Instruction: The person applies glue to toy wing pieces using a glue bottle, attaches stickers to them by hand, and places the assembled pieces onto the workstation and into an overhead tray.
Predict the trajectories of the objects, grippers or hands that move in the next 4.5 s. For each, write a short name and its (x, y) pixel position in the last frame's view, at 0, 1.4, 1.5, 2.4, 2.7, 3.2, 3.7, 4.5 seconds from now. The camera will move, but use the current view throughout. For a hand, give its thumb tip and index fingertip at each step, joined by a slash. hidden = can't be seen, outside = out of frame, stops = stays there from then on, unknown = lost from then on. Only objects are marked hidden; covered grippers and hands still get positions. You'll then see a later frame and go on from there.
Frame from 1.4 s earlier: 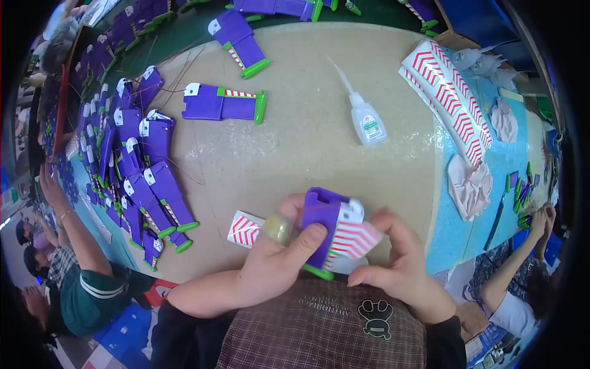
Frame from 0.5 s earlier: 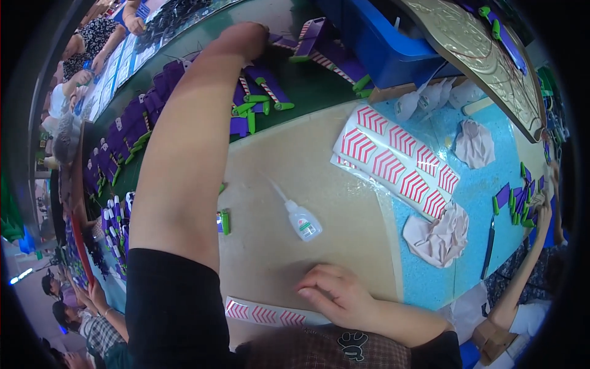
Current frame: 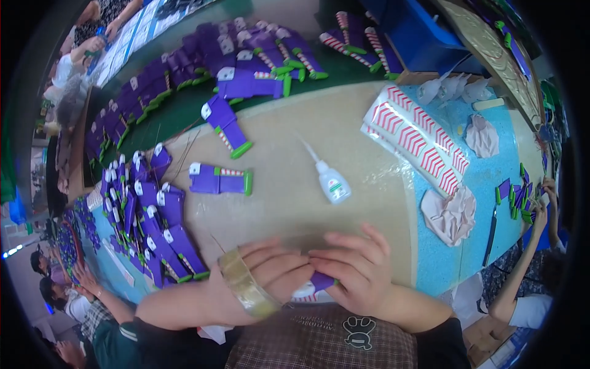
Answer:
purple toy wing piece: (318, 280) (300, 256) (300, 256) (322, 276) (316, 276) (301, 277) (317, 304) (307, 296)
glue bottle with long nozzle: (333, 184) (395, 297) (394, 296) (361, 197) stops
strip of red chevron stickers: (309, 293) (309, 293) (309, 293) (309, 293) (316, 295) (326, 297) (317, 298) (317, 298)
red and white chevron sticker: hidden hidden hidden hidden hidden (340, 297) (344, 296) (330, 276)
left hand: (292, 286)/(304, 272) (295, 272)/(292, 259) (294, 273)/(293, 265) (318, 270)/(317, 263) (321, 283)/(320, 263) (296, 281)/(289, 262) (329, 319)/(334, 294) (314, 291)/(319, 271)
right hand: (322, 275)/(321, 259) (375, 321)/(401, 286) (374, 321)/(399, 286) (339, 296)/(340, 262) (332, 302)/(340, 268) (352, 303)/(350, 293) (355, 291)/(360, 285) (353, 323)/(355, 300)

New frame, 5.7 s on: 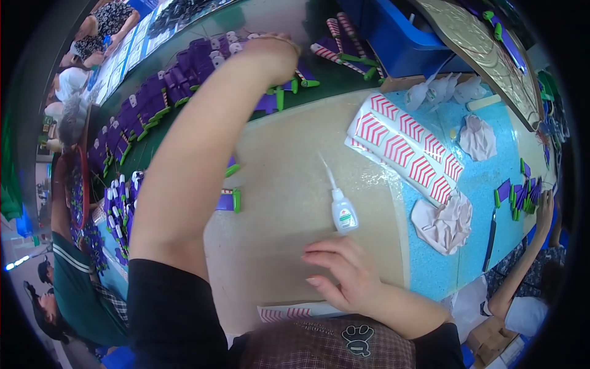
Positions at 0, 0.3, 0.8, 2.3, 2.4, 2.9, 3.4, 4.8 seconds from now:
purple toy wing piece: (297, 70) (306, 111) (252, 281) (297, 279) (302, 280) (314, 291) (246, 260) (315, 324)
glue bottle with long nozzle: (343, 212) (343, 212) (343, 212) (375, 312) (378, 284) (328, 197) stops
strip of red chevron stickers: (300, 312) (300, 312) (300, 312) (300, 312) (300, 312) (300, 312) (291, 310) (318, 306)
red and white chevron sticker: (298, 313) (298, 313) (298, 313) (298, 313) (298, 313) (297, 312) (297, 311) (324, 312)
left hand: (286, 62)/(297, 50) (277, 119)/(291, 101) (241, 292)/(236, 279) (284, 295)/(284, 295) (289, 294)/(285, 285) (304, 285)/(304, 277) (242, 268)/(232, 250) (315, 333)/(320, 309)
right hand: (310, 279)/(313, 257) (316, 275)/(325, 255) (338, 230)/(350, 204) (365, 332)/(389, 297) (363, 296)/(388, 267) (332, 312)/(331, 279) (312, 311)/(307, 290) (330, 307)/(334, 302)

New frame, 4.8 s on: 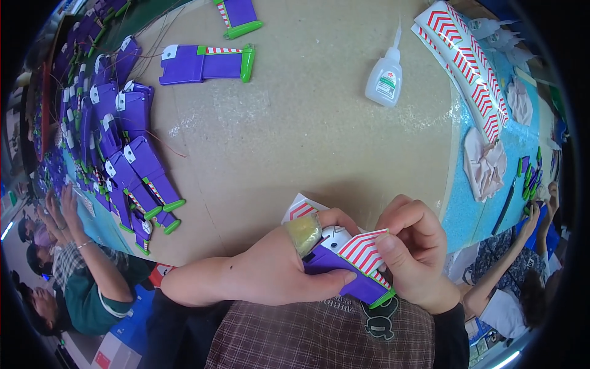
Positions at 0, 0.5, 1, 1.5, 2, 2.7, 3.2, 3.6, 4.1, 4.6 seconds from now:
purple toy wing piece: (348, 268) (348, 259) (332, 210) outside hidden hidden hidden hidden hidden hidden
purple toy wing piece: hidden hidden hidden hidden outside (253, 183) (322, 190) (341, 193) (337, 187) (334, 194)
glue bottle with long nozzle: (384, 79) (384, 79) (384, 79) (384, 79) (384, 79) (384, 79) (450, 226) (450, 244) (455, 255) (438, 158)
red and white chevron sticker: (363, 250) (359, 234) (348, 231) hidden hidden hidden hidden hidden hidden hidden
left hand: (349, 282)/(356, 244) (347, 258)/(348, 225) (344, 245)/(326, 177) outside outside (207, 181)/(210, 174) (293, 189)/(291, 166) (314, 199)/(309, 171) (312, 208)/(314, 192) (315, 202)/(309, 180)
right hand: (378, 243)/(387, 235) (421, 251)/(416, 185) (347, 244)/(351, 224) (373, 203)/(365, 193) (394, 186)/(418, 147) (342, 139)/(365, 107) (424, 232)/(450, 191) (413, 273)/(453, 224) (413, 286)/(455, 236) (412, 181)/(450, 152)

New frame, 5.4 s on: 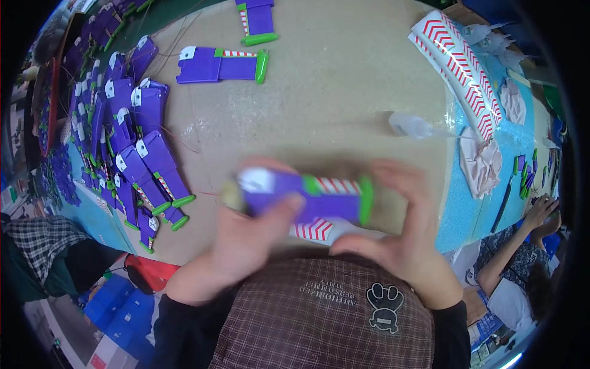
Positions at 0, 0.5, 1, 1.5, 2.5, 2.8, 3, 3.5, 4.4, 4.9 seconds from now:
purple toy wing piece: (304, 196) (290, 178) (304, 185) (345, 256) (332, 228) (316, 201) (299, 166) outside hidden hidden
purple toy wing piece: hidden hidden hidden hidden hidden hidden hidden hidden (313, 231) (336, 197)
glue bottle with long nozzle: (411, 125) (411, 125) (411, 125) (411, 125) (411, 125) (411, 125) (411, 125) (411, 125) (411, 125) (443, 249)
strip of red chevron stickers: (336, 232) (326, 213) (336, 223) hidden hidden hidden (341, 230) (338, 232) hidden hidden
red and white chevron sticker: (313, 230) (319, 210) (328, 219) (375, 225) (358, 199) (334, 209) hidden hidden hidden hidden
left hand: (295, 197)/(287, 175) (270, 170)/(265, 147) (286, 175)/(286, 156) (341, 263)/(348, 232) (322, 209)/(334, 191) (325, 220)/(315, 171) (311, 192)/(314, 159) outside (292, 248)/(289, 224) (318, 202)/(313, 177)
right hand: (346, 235)/(378, 182) (340, 225)/(331, 209) (342, 222)/(339, 203) (392, 214)/(397, 203) (361, 280)/(365, 249) (338, 229)/(334, 217) (344, 195)/(349, 184) (335, 240)/(335, 226) (362, 258)/(371, 228) (410, 266)/(447, 224)

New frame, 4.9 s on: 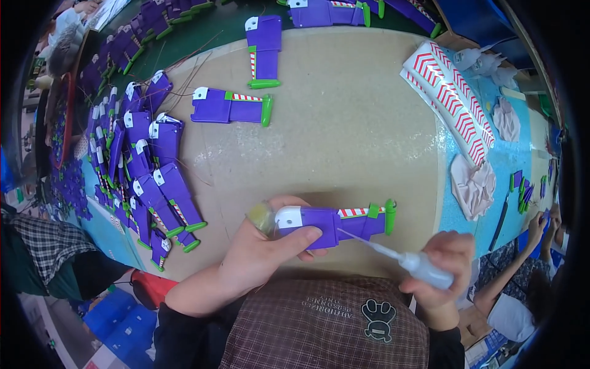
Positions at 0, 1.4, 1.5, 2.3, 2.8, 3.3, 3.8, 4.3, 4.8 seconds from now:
purple toy wing piece: (330, 226) (327, 218) (326, 219) (358, 242) (365, 277) (335, 251) (255, 324) (322, 233) (352, 276)
glue bottle with long nozzle: (426, 269) (370, 181) stops
strip of red chevron stickers: hidden hidden hidden (445, 107) (445, 107) (444, 100) (339, 233) (345, 258) (277, 255)
crumpled pale pink cloth: (473, 186) (473, 186) (473, 186) (474, 182) (391, 246) (465, 193) stops
red and white chevron sticker: hidden hidden hidden hidden hidden hidden hidden (379, 260) (390, 255)
left hand: (314, 231)/(311, 208) (315, 216)/(310, 205) (314, 215)/(310, 205) (353, 242)/(353, 222) (355, 273)/(364, 257) (326, 247)/(332, 232) (229, 308)/(243, 277) (301, 232)/(304, 216) (347, 275)/(351, 247)
right hand: (398, 285)/(431, 247) (391, 208)/(421, 173) (391, 214)/(423, 178) (471, 195)/(473, 187) (408, 243)/(415, 227) (445, 109)/(455, 93) (379, 236)/(379, 222) (382, 261)/(383, 251) (407, 244)/(410, 243)

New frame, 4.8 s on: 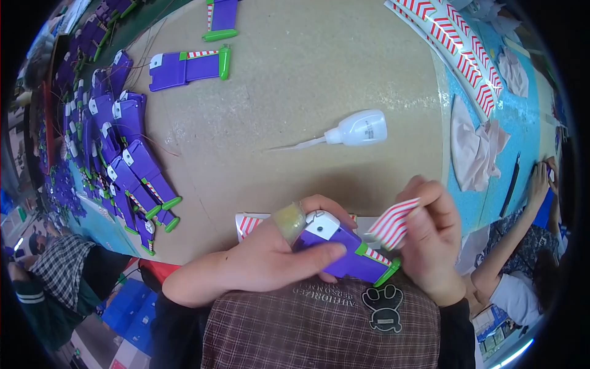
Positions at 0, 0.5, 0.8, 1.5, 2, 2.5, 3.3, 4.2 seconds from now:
purple toy wing piece: (347, 249) (335, 249) (332, 246) (309, 193) (332, 16) hidden hidden hidden
red and white chevron sticker: (393, 222) (348, 233) (344, 229) (341, 203) hidden hidden hidden hidden
left hand: (339, 248)/(344, 213) (340, 267)/(342, 227) (342, 263)/(341, 225) (309, 201)/(303, 154) outside/(330, 12) (434, 51)/(419, 43) (503, 288)/(500, 280) (506, 305)/(506, 294)
right hand: (413, 209)/(417, 208) (361, 227)/(365, 221) (358, 223)/(361, 215) (334, 231)/(342, 213) (371, 170)/(362, 164) (396, 189)/(393, 191) (375, 138)/(372, 143) (375, 137)/(373, 142)

